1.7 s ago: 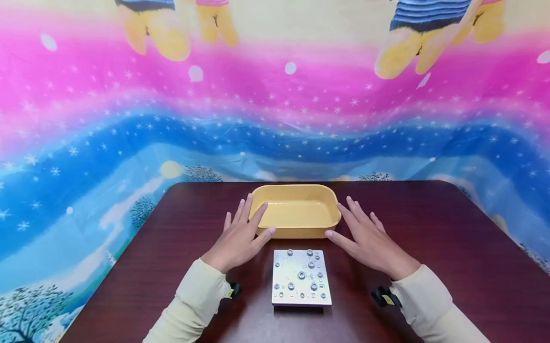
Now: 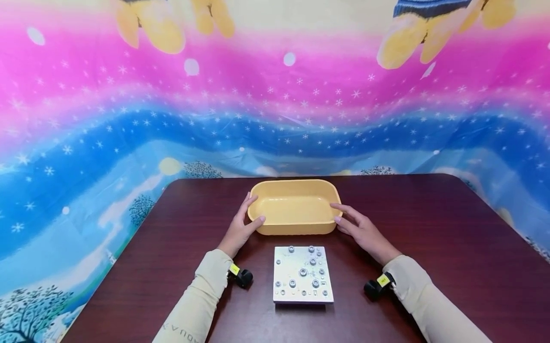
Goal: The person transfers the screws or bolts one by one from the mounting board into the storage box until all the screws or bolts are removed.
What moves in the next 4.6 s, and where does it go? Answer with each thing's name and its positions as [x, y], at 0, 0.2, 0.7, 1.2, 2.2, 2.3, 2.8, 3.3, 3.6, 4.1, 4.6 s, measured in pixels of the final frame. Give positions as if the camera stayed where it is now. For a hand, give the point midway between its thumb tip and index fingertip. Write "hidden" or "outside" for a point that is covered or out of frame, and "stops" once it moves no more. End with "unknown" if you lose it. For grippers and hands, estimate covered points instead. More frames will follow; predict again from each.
left hand: [263, 207] [263, 207] [262, 206] [260, 209] [258, 216] stops
right hand: [336, 212] [336, 213] [336, 212] [337, 216] [338, 227] [339, 227] [339, 221] [330, 228] [324, 242] [322, 255] [323, 257]

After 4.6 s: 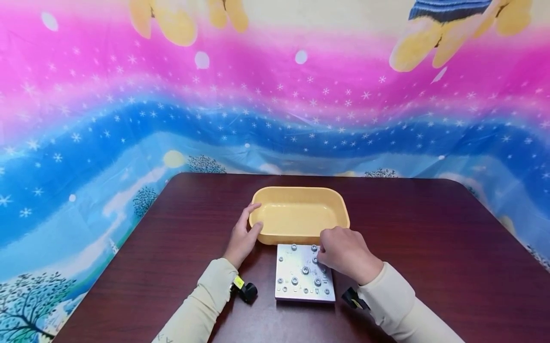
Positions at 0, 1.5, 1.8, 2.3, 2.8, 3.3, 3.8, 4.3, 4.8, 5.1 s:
small silver screw: hidden hidden [320, 250] [319, 247] [319, 233] [314, 216] [310, 214] [311, 215] stops
right hand: [327, 256] [327, 249] [326, 244] [324, 237] [327, 226] [323, 212] [317, 209] [318, 210] [317, 213] [317, 214]

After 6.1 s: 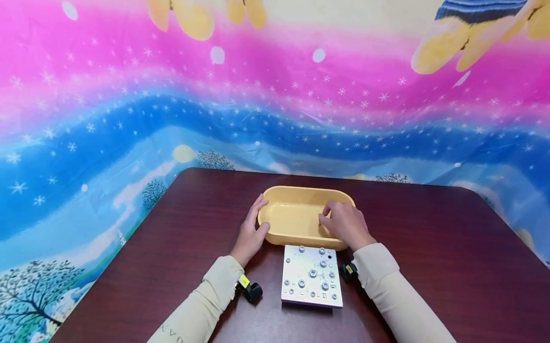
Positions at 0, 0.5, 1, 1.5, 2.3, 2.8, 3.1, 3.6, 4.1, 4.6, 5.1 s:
right hand: [325, 218] [325, 216] [325, 215] [323, 209] [318, 230] [327, 258] [332, 267] [334, 275] stops

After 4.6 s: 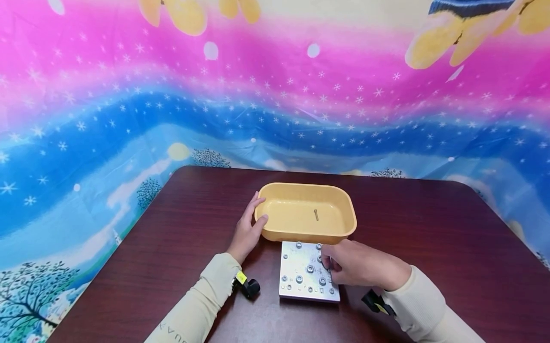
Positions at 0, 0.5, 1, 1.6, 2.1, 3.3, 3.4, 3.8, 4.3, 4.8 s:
small silver screw: hidden hidden hidden hidden hidden hidden [328, 278] [328, 277] [329, 272] [327, 267]
right hand: [332, 273] [333, 271] [334, 270] [335, 271] [335, 271] [333, 269] [333, 268] [332, 265] [331, 261] [330, 254]

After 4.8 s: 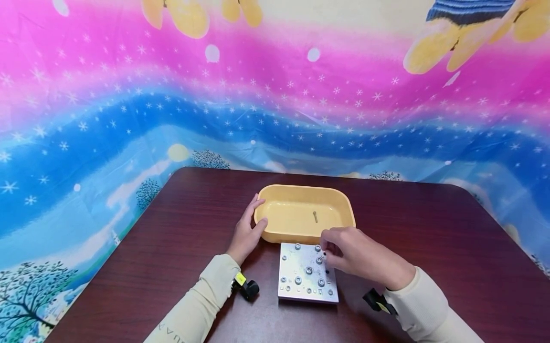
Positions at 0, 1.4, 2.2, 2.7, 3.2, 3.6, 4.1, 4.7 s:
small silver screw: [327, 268] [325, 229] [324, 219] [322, 219] stops
right hand: [330, 256] [330, 225] [329, 213] [326, 211] stops

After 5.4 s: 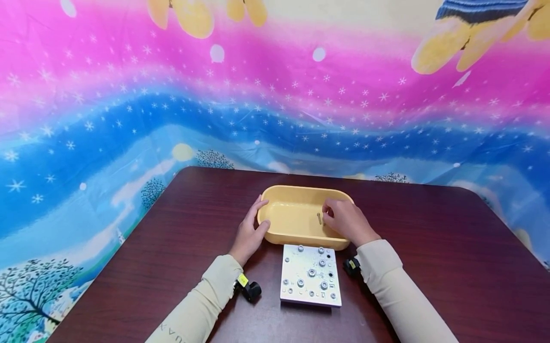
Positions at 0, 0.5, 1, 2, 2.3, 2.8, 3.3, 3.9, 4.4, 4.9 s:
small silver screw: [324, 223] [324, 223] hidden hidden hidden [340, 229] stops
right hand: [328, 216] [328, 215] [327, 215] [327, 215] [327, 214] [327, 209] [326, 215] [327, 263] [338, 293] [337, 299]

